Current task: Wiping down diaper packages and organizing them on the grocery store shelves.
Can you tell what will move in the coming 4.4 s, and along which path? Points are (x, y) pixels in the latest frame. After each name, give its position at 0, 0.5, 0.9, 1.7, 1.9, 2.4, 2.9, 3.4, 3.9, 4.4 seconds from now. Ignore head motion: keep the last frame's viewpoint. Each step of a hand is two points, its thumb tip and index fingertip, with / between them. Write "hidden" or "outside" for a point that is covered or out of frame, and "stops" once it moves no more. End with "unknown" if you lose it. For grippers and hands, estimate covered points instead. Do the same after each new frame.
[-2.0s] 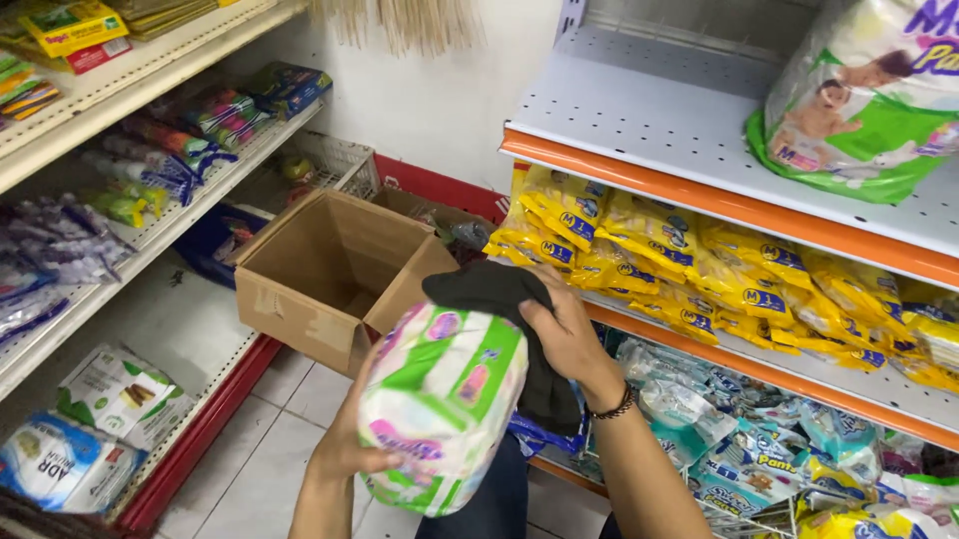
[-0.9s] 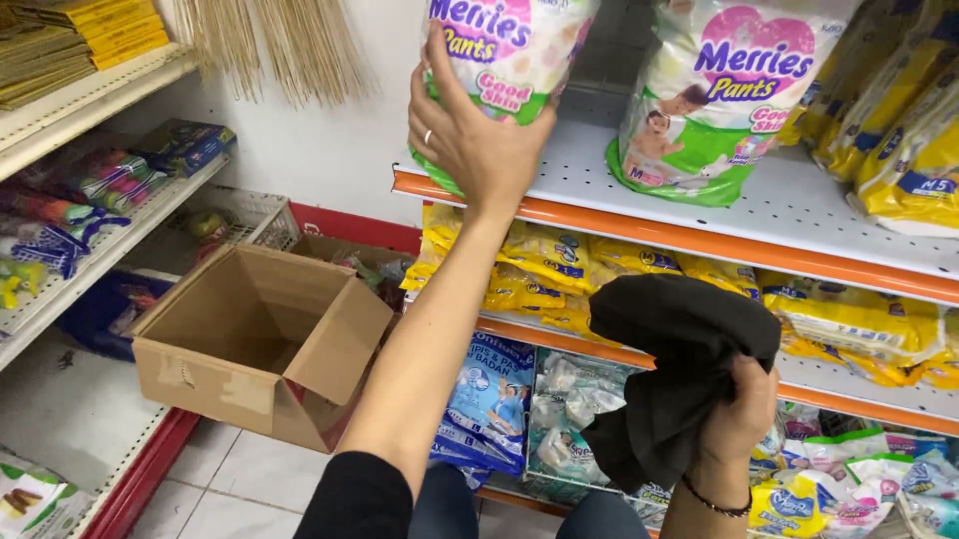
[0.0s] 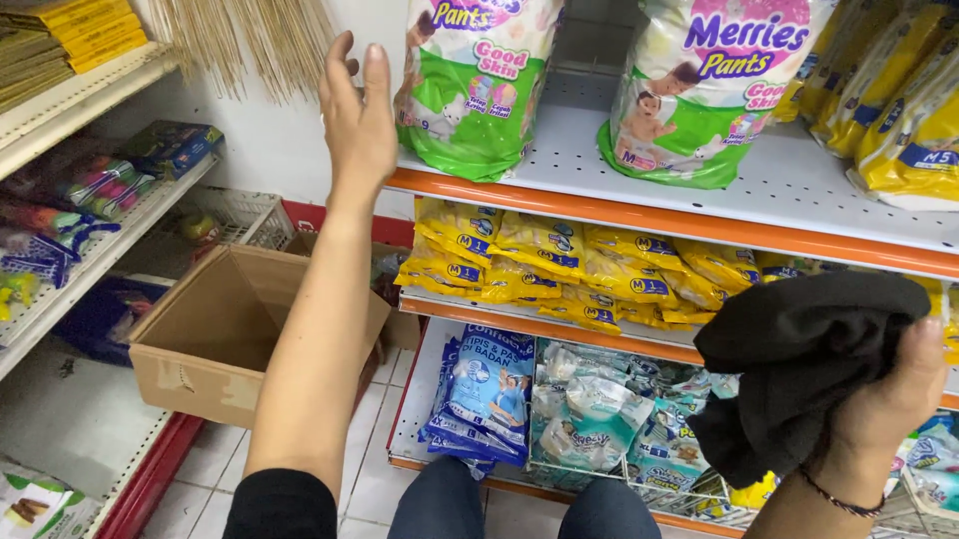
green and white Merries diaper pack: (474, 78) (491, 72) (533, 58) (528, 56) (532, 55) (519, 61) (520, 33) (536, 27) hidden hidden
green and white Merries diaper pack: (704, 84) (704, 84) (704, 84) (704, 84) (704, 84) (704, 84) (711, 69) (685, 64) (574, 52) (521, 54)
black cloth: (794, 359) (795, 404) (772, 404) (761, 399) (763, 401) (772, 354) (725, 227) (707, 225) (593, 223) (555, 209)
left hand: (379, 58)/(346, 33) (466, 125)/(423, 17) (516, 113)/(482, 18) (475, 68)/(467, 44) (479, 70)/(475, 40) (508, 116)/(523, 66) (502, 98)/(521, 45) (554, 106)/(533, 54) (547, 124)/(481, 47) (512, 110)/(442, 45)
right hand: (933, 337)/(881, 313) (917, 390)/(876, 366) (892, 385)/(850, 368) (870, 375)/(828, 357) (871, 374)/(828, 358) (851, 336)/(830, 284) (708, 151)/(761, 96) (671, 159)/(712, 106) (559, 165)/(598, 113) (517, 154)/(568, 80)

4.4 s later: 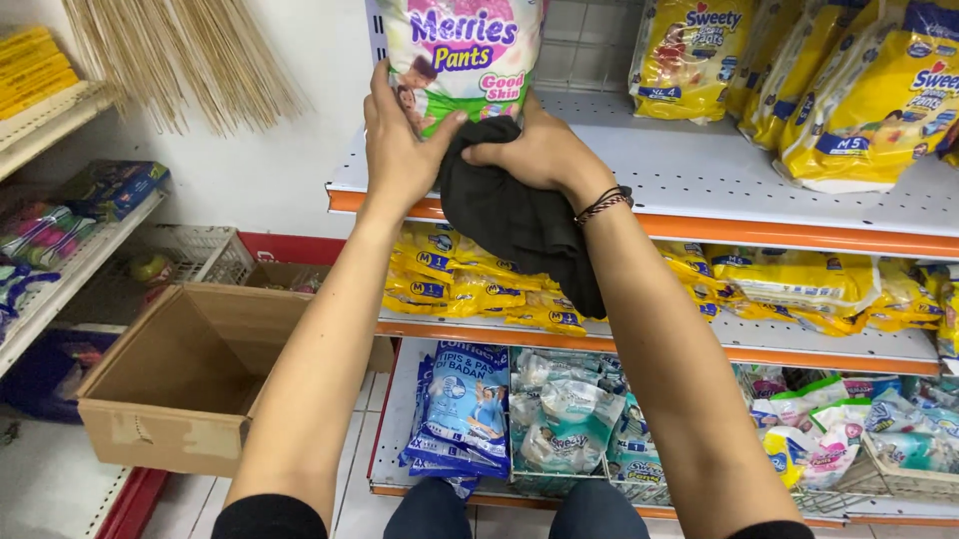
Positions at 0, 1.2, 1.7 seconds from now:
green and white Merries diaper pack: (462, 63) (476, 82) (562, 93)
black cloth: (512, 213) (586, 180) (660, 170)
left hand: (460, 118)/(383, 58) (469, 9)/(517, 40) (487, 19)/(534, 47)
right hand: (470, 162)/(513, 86) (572, 58)/(549, 61) (678, 53)/(644, 48)

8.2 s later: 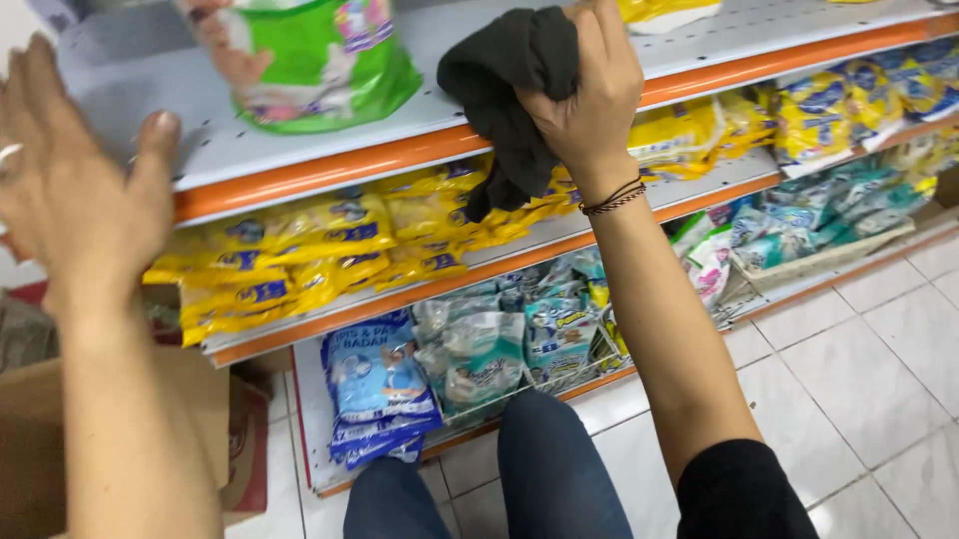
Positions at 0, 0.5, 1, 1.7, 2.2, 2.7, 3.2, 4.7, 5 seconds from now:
black cloth: (506, 93) (612, 64) (470, 114) (469, 108) (651, 143) (603, 224) (332, 212) (56, 230) (40, 228)
bunch of small yellow diaper sachets: (232, 277) (232, 277) (232, 277) (232, 277) (232, 277) (232, 277) (232, 277) (69, 373) (26, 431)
left hand: (162, 148)/(31, 58) (156, 123)/(37, 69) (167, 116)/(62, 80) unknown
right hand: (508, 59)/(555, 18) (628, 24)/(672, 10) (500, 132)/(525, 94) (517, 138)/(524, 87) (658, 144)/(703, 119) (634, 211)/(650, 181) (333, 196)/(357, 162) (109, 223)/outside (113, 225)/(0, 181)

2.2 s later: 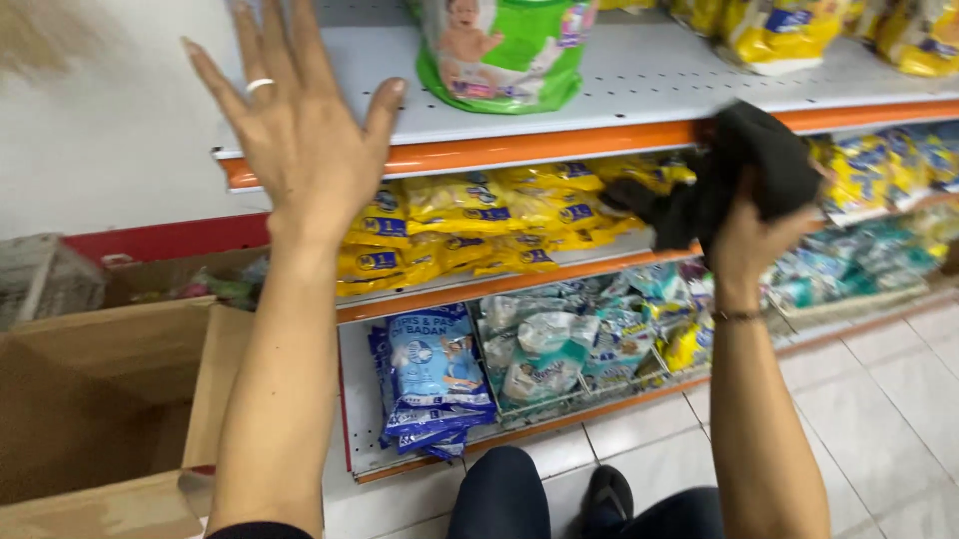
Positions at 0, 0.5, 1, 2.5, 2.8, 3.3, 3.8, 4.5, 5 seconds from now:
black cloth: (737, 172) (695, 235) (528, 183) (300, 170) (286, 167) (278, 166) (294, 169) (460, 157) (675, 266)
bunch of small yellow diaper sachets: (375, 240) (375, 240) (375, 240) (222, 305) (185, 350) (169, 531) outside outside outside
left hand: (399, 83)/outside (291, 134)/(244, 71) (322, 239)/(271, 230) (252, 341)/(245, 325) (220, 367)/(208, 351) outside/(166, 532) outside outside (388, 286)/(375, 268)
right hand: (744, 174)/(788, 157) (728, 225)/(742, 202) (524, 172)/(568, 144) (326, 173)/(287, 121) (326, 175)/(287, 123) (327, 175)/(288, 124) (327, 175)/(306, 130) (503, 65)/(529, 33) (722, 233)/(722, 204)

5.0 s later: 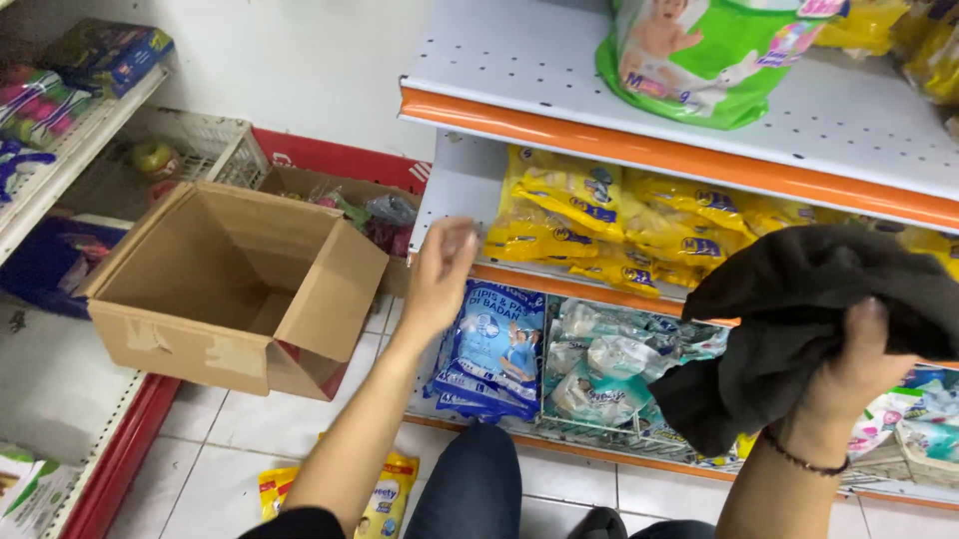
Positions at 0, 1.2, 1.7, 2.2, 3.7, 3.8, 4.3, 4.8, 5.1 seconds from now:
black cloth: (787, 322) (569, 342) (482, 409) (519, 320) (806, 353) (871, 368) (890, 337) (915, 337) (898, 340)
small yellow Sweety diaper sachet: (566, 192) (498, 382) (447, 318) (507, 409) (504, 229) (503, 245) (532, 216) (579, 192) (599, 195)
large yellow Sweety diaper pack: (932, 249) (932, 249) (932, 249) (932, 249) (932, 249) (932, 249) (895, 245) (899, 234) (911, 239)
left hand: (473, 242)/(468, 223) (442, 316)/(513, 309) (403, 299)/(460, 282) (471, 362)/(505, 336) (485, 197)/(477, 172) (493, 197)/(487, 171) (515, 135)/(511, 124) (553, 137)/(549, 111) (531, 181)/(498, 151)
right hand: (865, 303)/(878, 271) (577, 347)/(584, 291) (503, 455)/(474, 410) (514, 369)/(506, 312) (901, 309)/(877, 284) outside (947, 269)/(940, 274) outside (951, 270)/(948, 281)

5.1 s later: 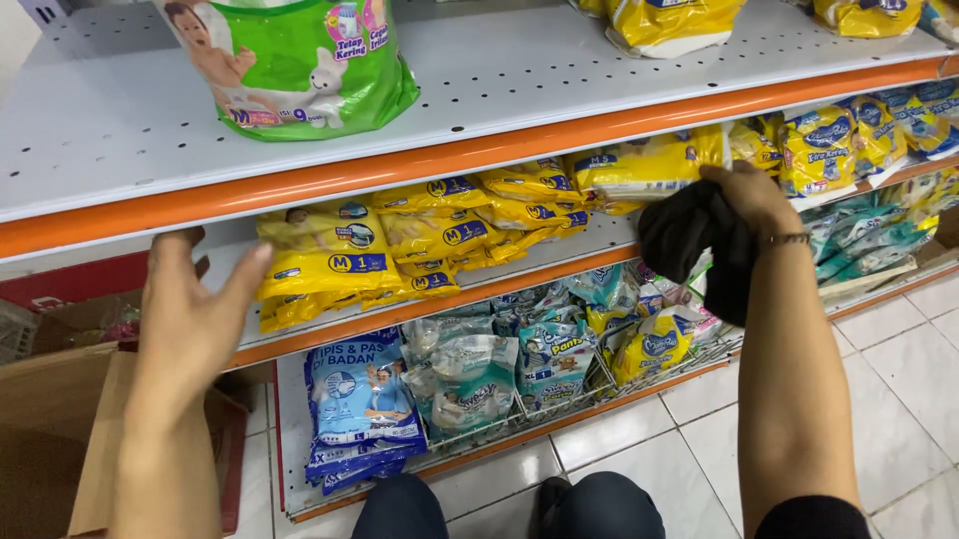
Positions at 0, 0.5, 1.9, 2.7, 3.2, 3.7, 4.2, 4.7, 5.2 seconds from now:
black cloth: (695, 243) (755, 381) (566, 308) (524, 464) (633, 356) (619, 351) (616, 355) stops
large yellow Sweety diaper pack: (653, 165) (769, 245) (464, 388) (382, 381) outside (97, 76) (128, 64) (118, 63) (104, 60)
left hand: (262, 256)/(215, 235) (463, 412)/(443, 341) (442, 426)/(420, 392) (323, 450)/(303, 425) outside outside outside outside (8, 102)/outside
right hand: (705, 170)/(710, 178) (817, 318)/(815, 295) (587, 320)/(579, 284) (545, 410)/(519, 409) (681, 360)/(656, 337) (667, 368)/(649, 349) (662, 361)/(639, 349) stops

